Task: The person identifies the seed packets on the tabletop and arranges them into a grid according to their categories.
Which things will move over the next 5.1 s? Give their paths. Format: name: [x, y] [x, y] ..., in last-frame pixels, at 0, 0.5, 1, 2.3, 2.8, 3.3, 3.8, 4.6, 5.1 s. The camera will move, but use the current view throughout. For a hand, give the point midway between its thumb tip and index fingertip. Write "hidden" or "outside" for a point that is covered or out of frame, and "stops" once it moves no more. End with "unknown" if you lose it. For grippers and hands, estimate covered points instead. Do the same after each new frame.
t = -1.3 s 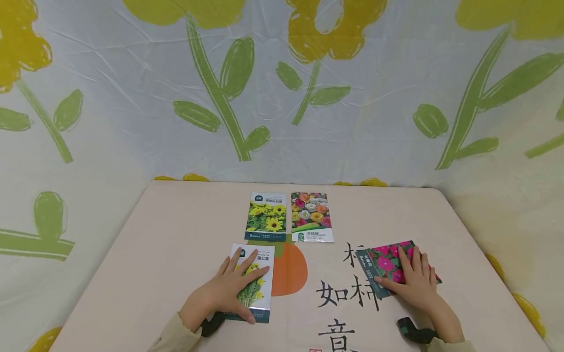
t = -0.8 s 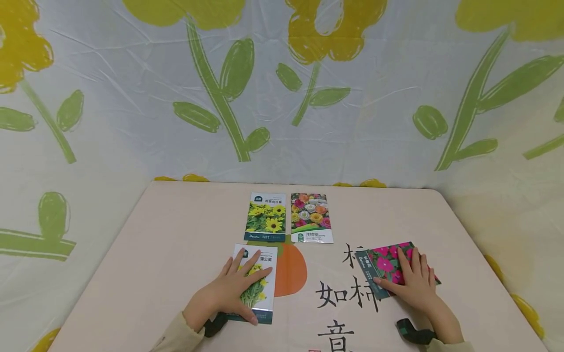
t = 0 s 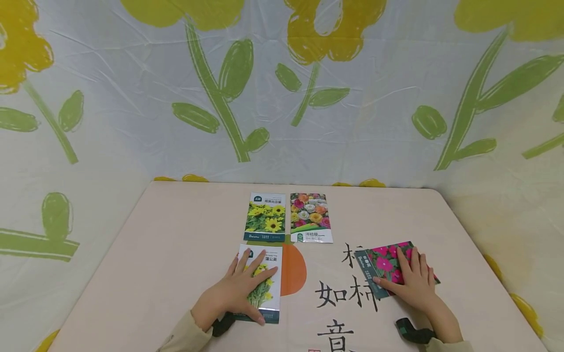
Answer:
dark seed packet with pink flowers: [397, 269] [397, 269] [397, 269] [388, 271] [379, 274] [373, 275] [368, 277] [360, 279] [354, 281]

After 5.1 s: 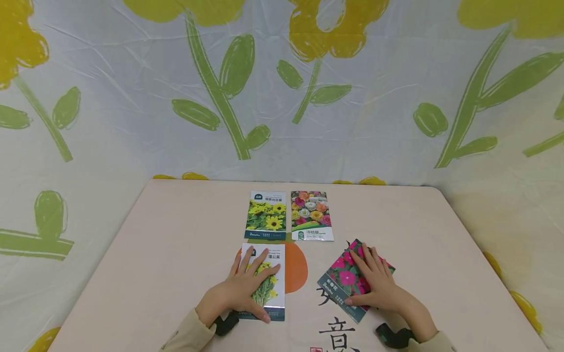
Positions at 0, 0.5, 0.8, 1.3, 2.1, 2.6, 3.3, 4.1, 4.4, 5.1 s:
dark seed packet with pink flowers: [356, 279] [350, 280] [348, 280] [344, 282] [336, 286] [333, 288] [329, 287] [323, 285] [320, 284] [317, 284]

